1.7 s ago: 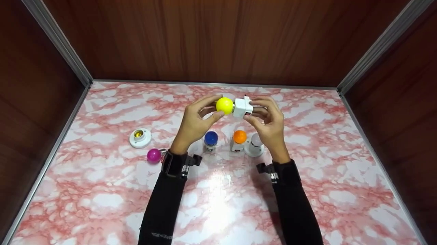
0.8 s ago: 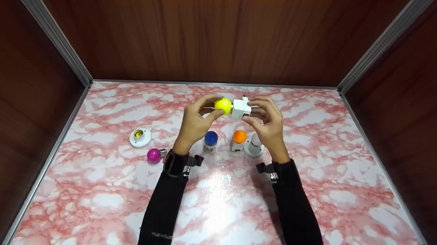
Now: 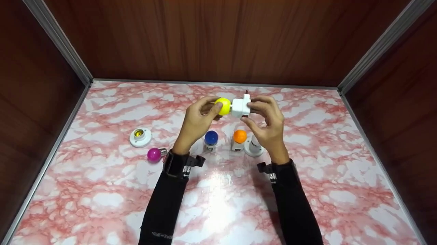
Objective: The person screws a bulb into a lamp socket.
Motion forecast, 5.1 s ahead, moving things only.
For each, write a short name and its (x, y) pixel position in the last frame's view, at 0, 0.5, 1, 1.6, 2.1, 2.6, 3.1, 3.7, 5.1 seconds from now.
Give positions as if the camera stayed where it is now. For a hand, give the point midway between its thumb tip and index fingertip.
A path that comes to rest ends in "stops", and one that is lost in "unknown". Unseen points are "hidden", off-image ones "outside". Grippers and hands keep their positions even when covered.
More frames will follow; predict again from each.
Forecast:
yellow bulb: (223, 106) (221, 108) (222, 107) (224, 107) (226, 109) (228, 113) (230, 112) (241, 112) (277, 136)
white plug-in socket with red switch: (240, 107) (239, 109) (240, 108) (242, 109) (241, 114) (241, 116) (242, 114) (244, 122) (274, 145)
left hand: (225, 100) (227, 102) (228, 103) (229, 102) (233, 104) (238, 110) (239, 109) (221, 110) (159, 117)
right hand: (248, 109) (246, 111) (248, 109) (248, 108) (241, 111) (240, 115) (240, 112) (247, 115) (280, 139)

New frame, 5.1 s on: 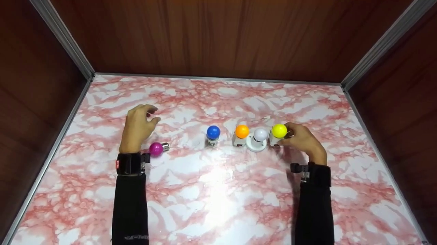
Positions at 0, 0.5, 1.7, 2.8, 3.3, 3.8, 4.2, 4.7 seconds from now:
magenta bulb: (157, 148) (157, 148) (157, 148) (157, 148) (157, 148) (155, 149) (158, 144) (197, 116)
round white lamp socket: (143, 131) (143, 131) (143, 131) (141, 131) (139, 131) (138, 131) (143, 129) (170, 110)
left hand: (162, 111) (148, 118) (147, 124) (146, 124) (146, 126) (145, 127) (150, 125) (176, 106)
right hand: (282, 135) (280, 138) (283, 135) (194, 131) (161, 144) (161, 146) (164, 142) (201, 115)

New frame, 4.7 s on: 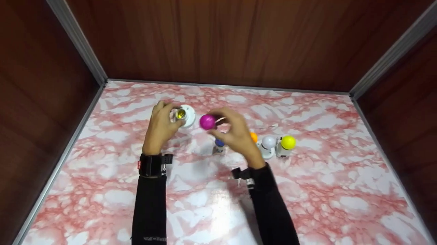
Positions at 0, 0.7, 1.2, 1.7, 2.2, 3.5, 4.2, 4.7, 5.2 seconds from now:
magenta bulb: (208, 122) (259, 113) (250, 115) (247, 115) (252, 113) stops
round white lamp socket: (184, 116) (229, 113) (230, 117) (228, 111) (232, 110) (235, 112) stops
left hand: (186, 112) (236, 111) (240, 113) (235, 103) (233, 104) (237, 108) stops
right hand: (211, 121) (263, 110) (253, 113) (250, 113) (255, 112) (255, 112) (254, 113) (255, 112) (257, 109)

